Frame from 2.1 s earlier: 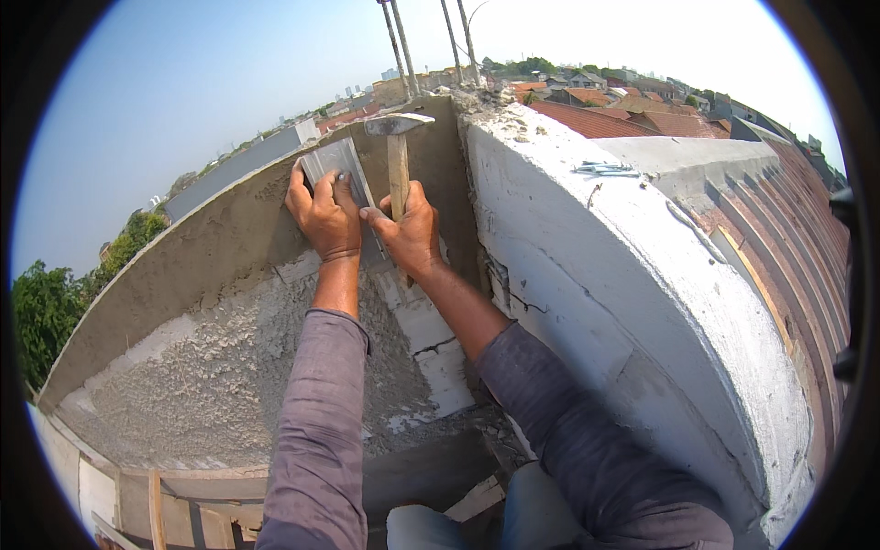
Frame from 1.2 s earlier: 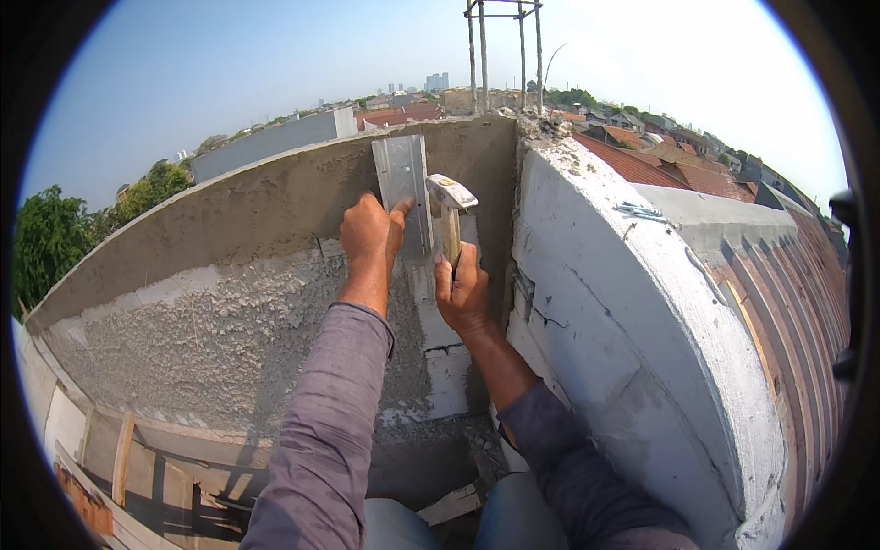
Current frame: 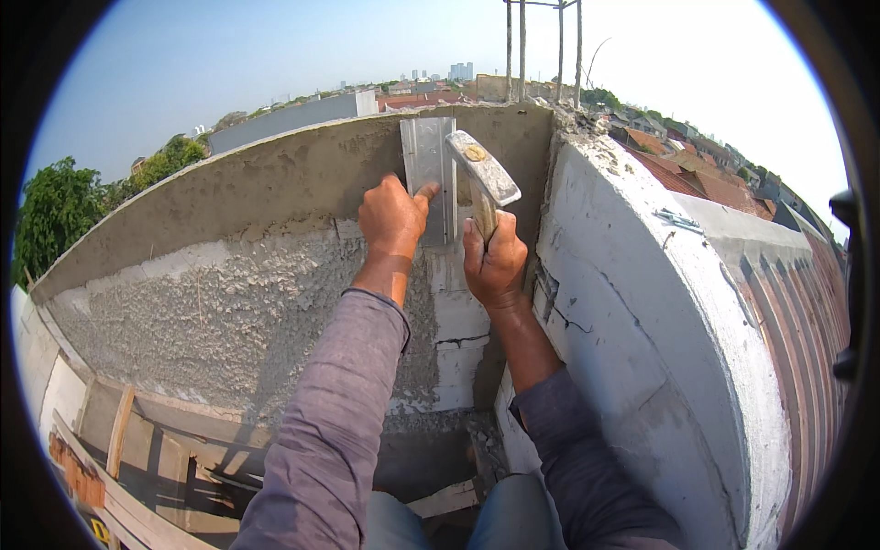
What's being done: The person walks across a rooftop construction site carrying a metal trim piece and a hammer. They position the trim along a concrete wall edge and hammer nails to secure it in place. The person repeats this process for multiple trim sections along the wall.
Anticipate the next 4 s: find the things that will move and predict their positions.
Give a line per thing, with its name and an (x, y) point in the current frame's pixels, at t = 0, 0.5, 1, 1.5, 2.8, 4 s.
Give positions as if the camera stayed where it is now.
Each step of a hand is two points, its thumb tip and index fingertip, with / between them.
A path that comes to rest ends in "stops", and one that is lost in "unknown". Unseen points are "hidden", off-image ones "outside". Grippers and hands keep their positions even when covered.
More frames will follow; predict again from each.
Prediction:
wooden-handled hammer: (483, 197) (456, 198) (509, 252) (528, 336) (463, 246) (437, 204)
left hand: (435, 192)/(399, 198) (433, 194)/(398, 199) (429, 201)/(398, 210) (427, 200)/(397, 212) (425, 211)/(400, 222) (417, 211)/(397, 224)
right hand: (465, 232)/(484, 225) (459, 229)/(477, 228) (466, 279)/(479, 277) (472, 258)/(484, 266) (429, 276)/(436, 278) (424, 266)/(426, 262)

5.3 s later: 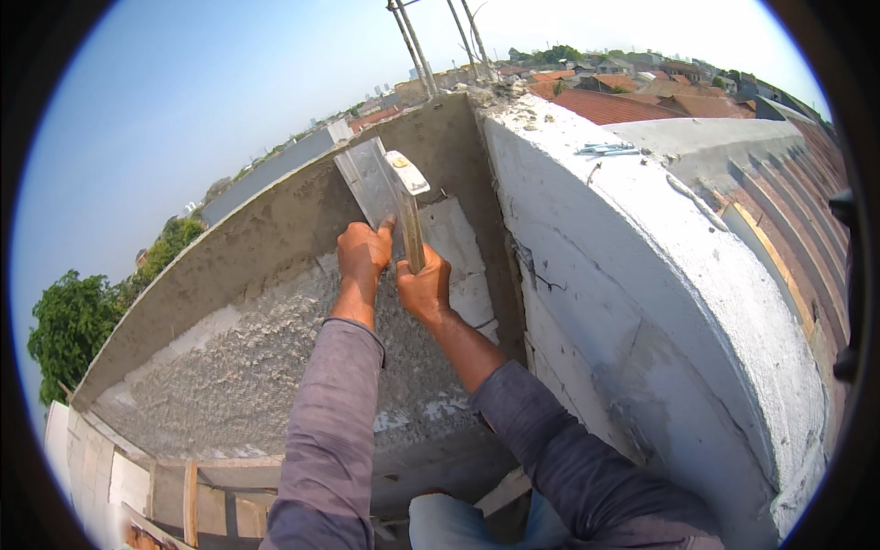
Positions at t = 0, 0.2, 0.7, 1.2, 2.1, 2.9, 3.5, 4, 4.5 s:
wooden-handled hammer: (410, 209) (398, 209) (546, 425) (548, 497) (543, 502) (551, 501) (561, 502) hidden hidden
left hand: (388, 226)/(375, 242) (387, 227)/(375, 243) (394, 235)/(373, 244) (385, 245)/(371, 241) (589, 151)/(583, 138) (571, 152)/(571, 140) (582, 160)/(577, 141) (600, 140)/(588, 119) unknown
right hand: (401, 267)/(404, 260) (404, 267)/(408, 261) (510, 455)/(521, 458) (558, 531)/(564, 521) (556, 534)/(565, 524) (558, 533)/(566, 522) (564, 529)/(574, 521) (559, 524)/(571, 512) (560, 523)/(572, 510)

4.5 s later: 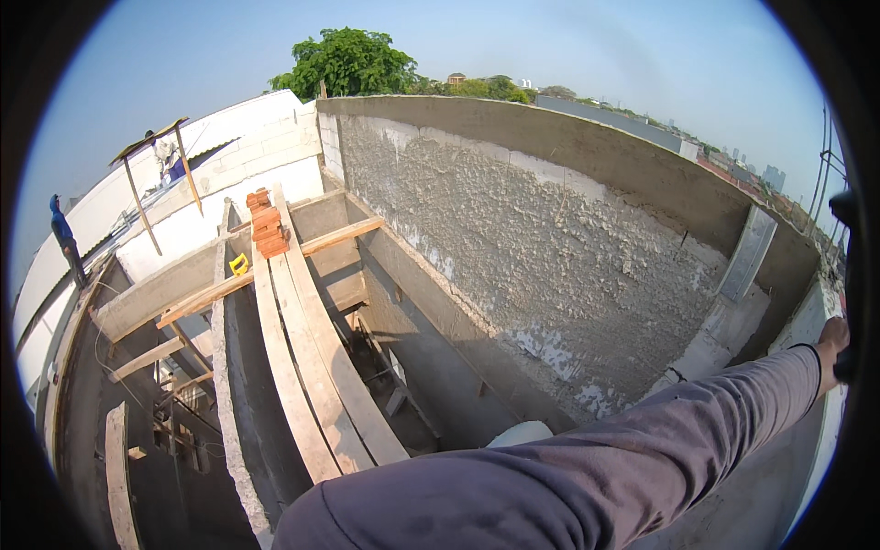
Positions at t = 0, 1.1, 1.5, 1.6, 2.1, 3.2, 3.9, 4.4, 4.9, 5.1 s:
single steel nail: hidden hidden hidden hidden hidden (550, 435) (565, 425) (730, 264) (724, 256) (731, 260)
right hand: (558, 539)/(567, 544) (541, 546)/(543, 549) stops

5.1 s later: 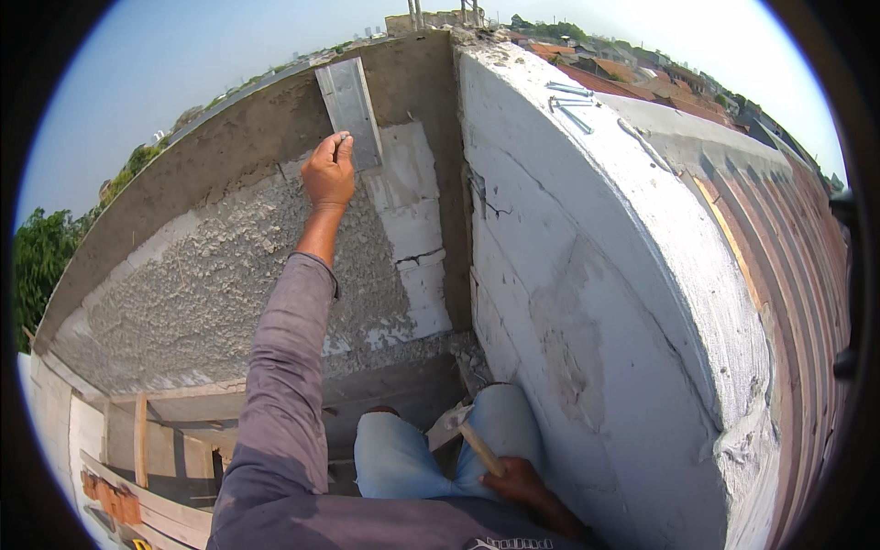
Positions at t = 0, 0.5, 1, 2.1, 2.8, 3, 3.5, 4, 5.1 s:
wooden-handled hammer: (477, 443) (482, 443) (480, 442) (404, 153) (385, 155) (417, 169) (388, 150) (440, 181) (446, 262)
single steel nail: (344, 137) (359, 120) stops
left hand: (350, 137)/(345, 135) (363, 120)/(355, 115) (368, 122)/(362, 117) (361, 123)/(354, 121) (363, 120)/(355, 117) (361, 121)/(353, 116) (363, 122)/(355, 117) (361, 124)/(356, 119) (357, 156)/(342, 149)
right hand: (482, 480)/(492, 477) (483, 479)/(494, 477) (482, 479)/(491, 477) (399, 199)/(413, 199) (392, 193)/(402, 189) (388, 192)/(402, 186) (393, 185)/(408, 186) (393, 187)/(405, 185) (381, 213)/(399, 205)

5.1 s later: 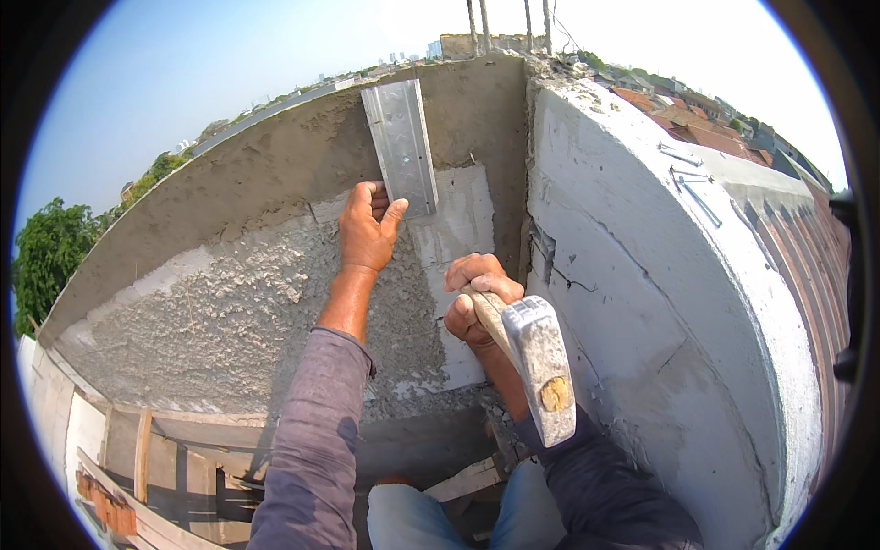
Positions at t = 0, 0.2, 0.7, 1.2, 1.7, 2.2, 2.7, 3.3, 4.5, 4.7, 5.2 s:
wooden-handled hammer: (516, 344) (432, 204) (492, 355) (436, 208) (447, 240) (440, 202) (440, 206) (441, 240) (438, 245) (431, 218) (500, 336)
right hand: (440, 281)/(461, 271) (427, 246)/(449, 239) (432, 268)/(458, 262) (428, 246)/(448, 244) (425, 261)/(447, 253) (434, 246)/(457, 237) (428, 248)/(452, 243) (422, 258)/(447, 247) (420, 259)/(444, 247) (424, 255)/(445, 244) (438, 341)/(450, 339)

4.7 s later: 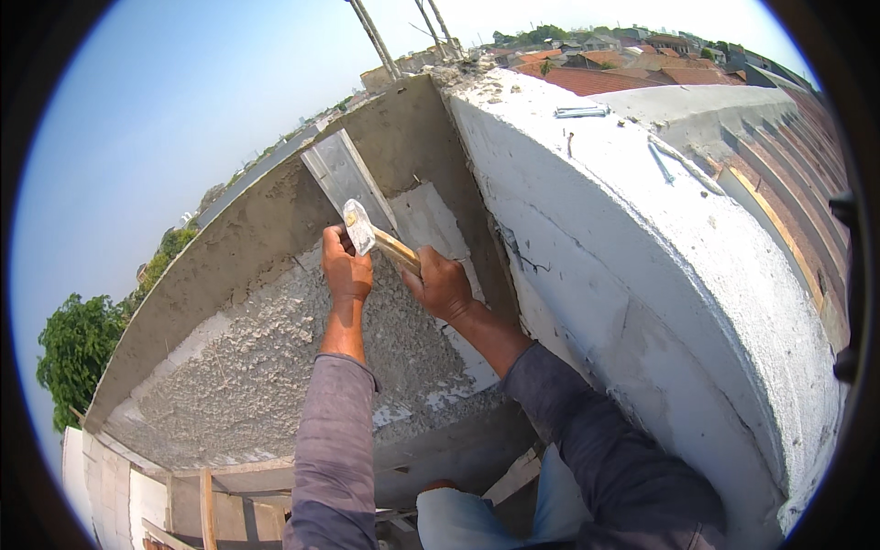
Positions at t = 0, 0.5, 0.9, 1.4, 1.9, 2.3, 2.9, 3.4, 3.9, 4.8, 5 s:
wooden-handled hammer: (388, 245) (442, 344) hidden hidden hidden hidden hidden hidden hidden hidden hidden
bunch of steel nails: (582, 113) (582, 113) (582, 113) (585, 123) (587, 156) (580, 167) hidden hidden hidden (754, 232) (758, 341)
left hand: (367, 237)/(350, 232) (368, 233)/(352, 228) (412, 186)/(394, 177) (572, 137)/(569, 124) (576, 171)/(568, 155) (560, 173)/(557, 171) (581, 186)/(570, 184) (589, 188)/(575, 189) (588, 185)/(574, 191) (768, 241)/(769, 223) (711, 279)/(761, 280)
right hand: (406, 275)/(420, 261) (419, 350)/(432, 345) (731, 540)/(734, 480) unknown

